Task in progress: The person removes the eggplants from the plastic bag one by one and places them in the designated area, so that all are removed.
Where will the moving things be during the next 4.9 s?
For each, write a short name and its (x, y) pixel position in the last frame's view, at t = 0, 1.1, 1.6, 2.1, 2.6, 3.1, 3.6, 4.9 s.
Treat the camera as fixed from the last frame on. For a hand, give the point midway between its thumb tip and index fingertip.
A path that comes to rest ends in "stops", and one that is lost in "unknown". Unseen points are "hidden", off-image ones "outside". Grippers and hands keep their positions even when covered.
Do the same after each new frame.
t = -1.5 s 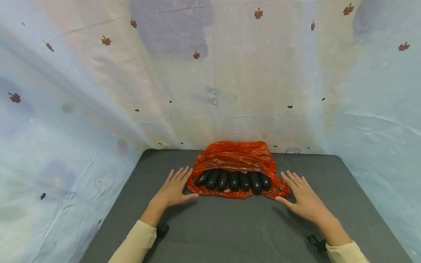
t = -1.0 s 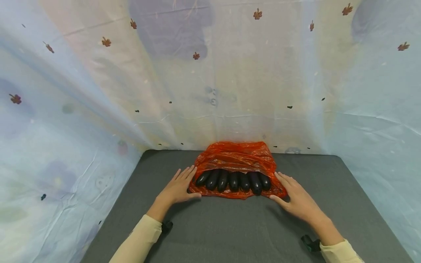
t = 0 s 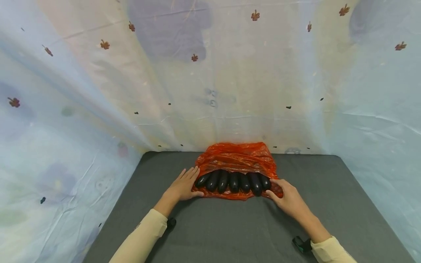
right hand: (266, 187) (266, 186) (265, 186) (265, 186) (267, 187) (270, 186) (275, 188) (280, 190)

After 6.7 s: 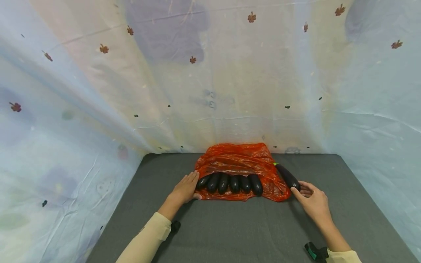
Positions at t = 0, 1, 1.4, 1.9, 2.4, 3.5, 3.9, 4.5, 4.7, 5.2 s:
right hand: (294, 187) (293, 193) (292, 194) (294, 193) (293, 190) (271, 187) (263, 189) (258, 188) stops

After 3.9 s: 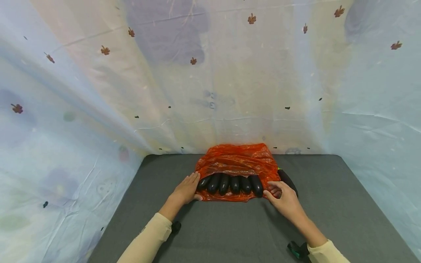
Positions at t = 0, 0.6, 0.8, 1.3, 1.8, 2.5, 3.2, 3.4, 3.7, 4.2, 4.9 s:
dark purple eggplant: (257, 185) (257, 185) (257, 185) (256, 184) (256, 184) (257, 183) (261, 183) (262, 184) (264, 187) (267, 188) (275, 189)
right hand: (264, 189) (259, 188) (258, 188) (257, 188) (256, 189) (257, 188) (262, 190) (264, 192) (266, 195) (271, 199) (280, 200)

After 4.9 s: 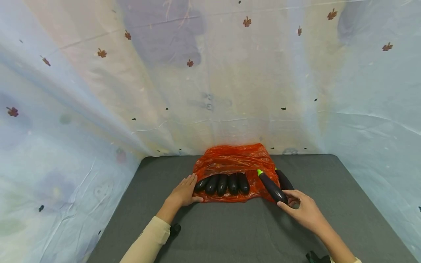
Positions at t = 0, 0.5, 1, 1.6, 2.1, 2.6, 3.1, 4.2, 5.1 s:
dark purple eggplant: (272, 188) (277, 186) (284, 179) (293, 178) (297, 180) (298, 183) stops
right hand: (277, 200) (281, 197) (288, 190) (297, 189) (300, 190) (301, 192) (301, 193) (301, 188) (280, 186)

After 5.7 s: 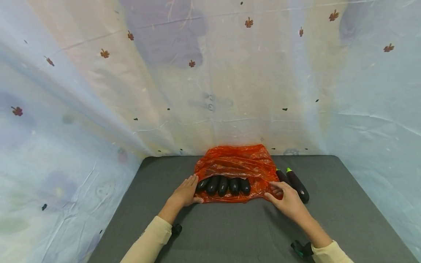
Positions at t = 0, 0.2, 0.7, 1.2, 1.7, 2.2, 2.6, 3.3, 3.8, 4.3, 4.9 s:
dark purple eggplant: (245, 186) (245, 186) (245, 186) (245, 186) (244, 186) (245, 186) (245, 186) (247, 187) (254, 189) (260, 192) (266, 193)
right hand: (265, 190) (260, 190) (249, 191) (245, 191) (244, 189) (244, 189) (245, 190) (249, 192) (256, 194) (263, 197) (272, 200)

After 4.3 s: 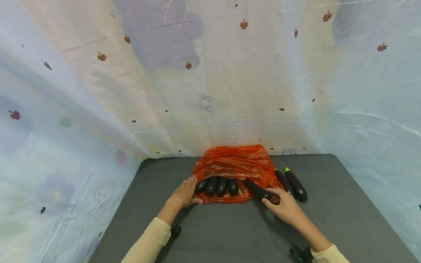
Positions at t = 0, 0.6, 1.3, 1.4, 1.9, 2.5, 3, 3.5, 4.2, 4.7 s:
dark purple eggplant: (259, 191) (265, 193) (270, 193) (271, 191) (278, 184) (285, 182) (292, 178) (299, 178) (305, 179) (307, 182)
right hand: (261, 197) (270, 200) (277, 200) (278, 199) (284, 192) (292, 189) (299, 186) (305, 185) (311, 187) (313, 188)

